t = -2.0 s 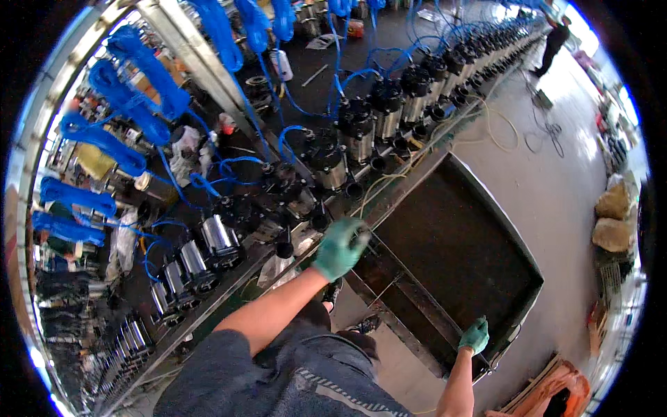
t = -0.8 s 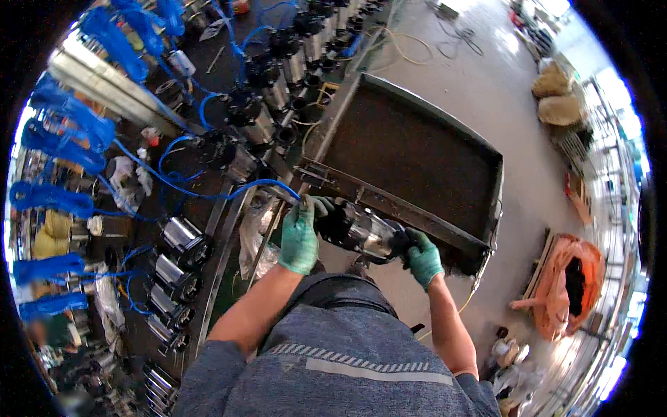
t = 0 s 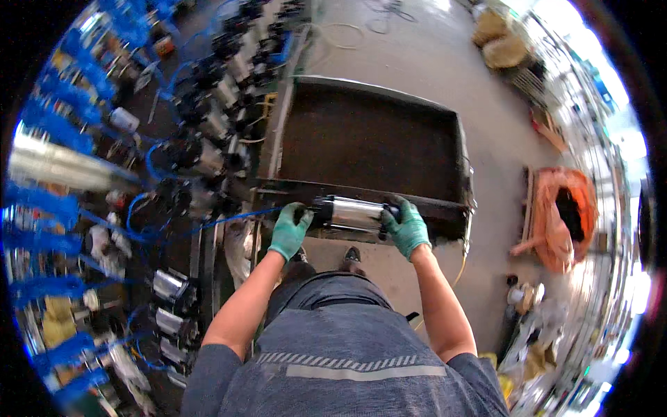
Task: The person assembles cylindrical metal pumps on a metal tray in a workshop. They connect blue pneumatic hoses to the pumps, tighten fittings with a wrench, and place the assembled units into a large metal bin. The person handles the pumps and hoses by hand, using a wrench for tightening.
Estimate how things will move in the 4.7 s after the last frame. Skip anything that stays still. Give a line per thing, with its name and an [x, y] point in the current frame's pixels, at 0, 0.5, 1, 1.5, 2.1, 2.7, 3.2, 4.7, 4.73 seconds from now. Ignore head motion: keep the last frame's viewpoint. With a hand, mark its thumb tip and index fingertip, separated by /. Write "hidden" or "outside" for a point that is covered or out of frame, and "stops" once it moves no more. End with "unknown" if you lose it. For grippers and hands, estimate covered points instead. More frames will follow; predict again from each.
steel and black cylindrical pump with blue cable: [350, 215] [340, 210] [339, 209] [337, 210] [337, 211] [336, 210] [356, 211] stops
metal socket wrench: hidden [460, 225] [458, 225] [406, 224] [404, 224] [434, 216] [422, 220] [396, 249] [393, 248]
left hand: [309, 214]/[299, 206] [320, 224]/[301, 203] [321, 224]/[304, 206] [316, 225]/[299, 205] [317, 224]/[300, 207] [314, 225]/[297, 205] [367, 222]/[362, 195] [356, 256]/[360, 246] [369, 254]/[372, 243]
right hand: [384, 213]/[396, 197] [457, 245]/[464, 246] [454, 226]/[452, 227] [412, 226]/[409, 223] [410, 225]/[405, 223] [436, 222]/[431, 221] [426, 227]/[422, 220] [398, 262]/[390, 257] [396, 260]/[388, 252]

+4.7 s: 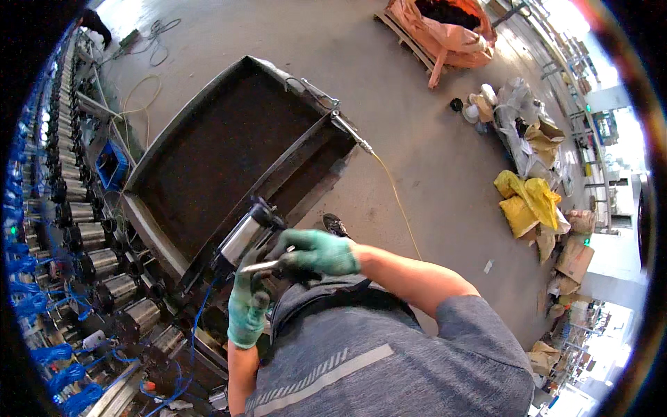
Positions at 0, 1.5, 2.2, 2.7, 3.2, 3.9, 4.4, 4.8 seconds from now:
metal socket wrench: [264, 266] [277, 321] [271, 394] outside outside outside outside outside
left hand: [257, 286]/[262, 264] [284, 310]/[286, 302] [274, 393]/[273, 384] outside outside outside/[264, 414] outside outside
right hand: [288, 259]/[281, 256] [339, 221]/[337, 220] [273, 392]/[265, 396] outside/[262, 413] outside outside [266, 413]/outside outside

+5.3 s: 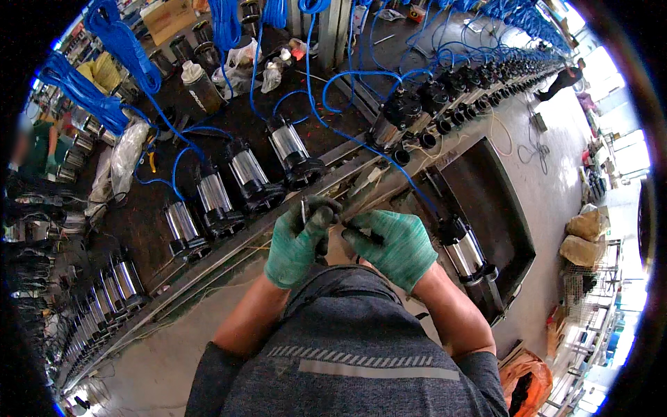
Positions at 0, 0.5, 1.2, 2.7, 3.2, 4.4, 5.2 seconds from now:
metal socket wrench: [304, 213] [312, 220] [303, 213] [299, 215] [305, 216] [318, 223] [314, 232]
left hand: [330, 216]/[334, 207] [341, 227]/[342, 216] [323, 216]/[330, 210] [332, 219]/[330, 202] [340, 221]/[336, 210] [348, 225]/[346, 219] [337, 251]/[343, 240]
right hand: [350, 239]/[351, 222] [353, 244]/[357, 227] [346, 248]/[348, 229] [341, 251]/[340, 234] [340, 254]/[334, 246] [356, 247]/[351, 229] [383, 250]/[373, 230]

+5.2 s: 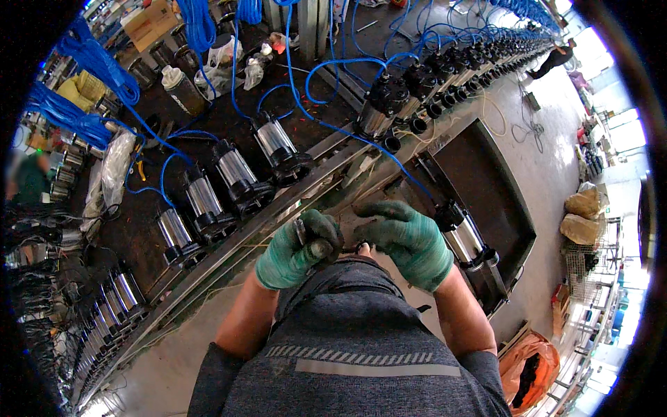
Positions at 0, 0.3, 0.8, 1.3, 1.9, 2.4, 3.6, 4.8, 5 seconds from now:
metal socket wrench: [301, 232] [312, 237] [316, 222] [321, 229] [345, 251] [347, 256] [358, 254] [452, 270] [455, 270]
left hand: [326, 251]/[333, 238] [334, 259]/[342, 250] [337, 237]/[343, 226] [343, 239]/[347, 231] [350, 259]/[354, 253] [351, 267]/[362, 253] [365, 272]/[371, 261] [453, 280]/[452, 275] [453, 279]/[458, 274]
right hand: [375, 246]/[362, 226] [366, 256]/[352, 226] [367, 235]/[362, 221] [366, 244]/[360, 231] [363, 249]/[358, 235] [373, 261]/[364, 248] [395, 270]/[382, 256] [474, 285]/[473, 277] [477, 283]/[467, 291]

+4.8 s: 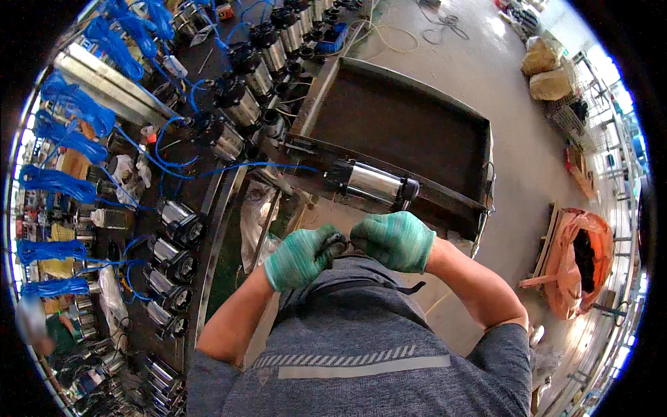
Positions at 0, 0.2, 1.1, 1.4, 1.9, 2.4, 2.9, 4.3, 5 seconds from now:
metal socket wrench: [333, 240] [339, 238] [358, 231] [368, 217] [385, 194] [369, 210] [372, 215] [357, 219] [360, 215]
left hand: [340, 251]/[340, 244] [352, 245]/[355, 236] [360, 236]/[360, 231] [363, 234]/[365, 232] [400, 204]/[395, 210] [387, 222]/[373, 222] [389, 227]/[376, 226] [372, 231]/[359, 231] [375, 229]/[362, 230]
right hand: [363, 245]/[357, 236] [378, 236]/[377, 248] [379, 237]/[380, 229] [370, 240]/[375, 234] [423, 266]/[418, 265] [444, 246]/[441, 247] [442, 241]/[437, 241] [442, 241]/[441, 243] [427, 252]/[425, 254]

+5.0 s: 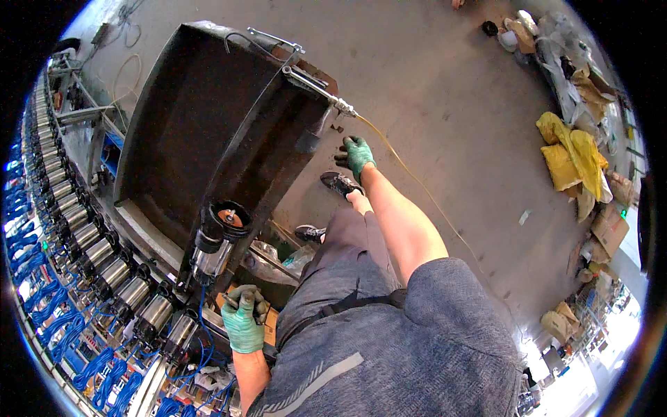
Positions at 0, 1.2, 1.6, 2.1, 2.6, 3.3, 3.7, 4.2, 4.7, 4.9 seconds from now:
metal socket wrench: [230, 302] [239, 287] [242, 286] [244, 286] [244, 290] [242, 286] [244, 286] [250, 281] stops
left hand: [246, 292]/[253, 287] [256, 281]/[259, 279] [259, 279]/[262, 278] [261, 279]/[263, 279] [261, 285]/[261, 284] [258, 281]/[259, 281] [259, 280]/[261, 280] [265, 274]/[267, 276] stops
right hand: [347, 135]/[350, 135] [339, 110]/[340, 112] [335, 124]/[336, 120] [333, 123]/[333, 117] [333, 121]/[336, 116] [335, 124]/[340, 116] [343, 120]/[345, 115] [334, 122]/[336, 115] [336, 112]/[336, 109] [336, 113]/[336, 109]

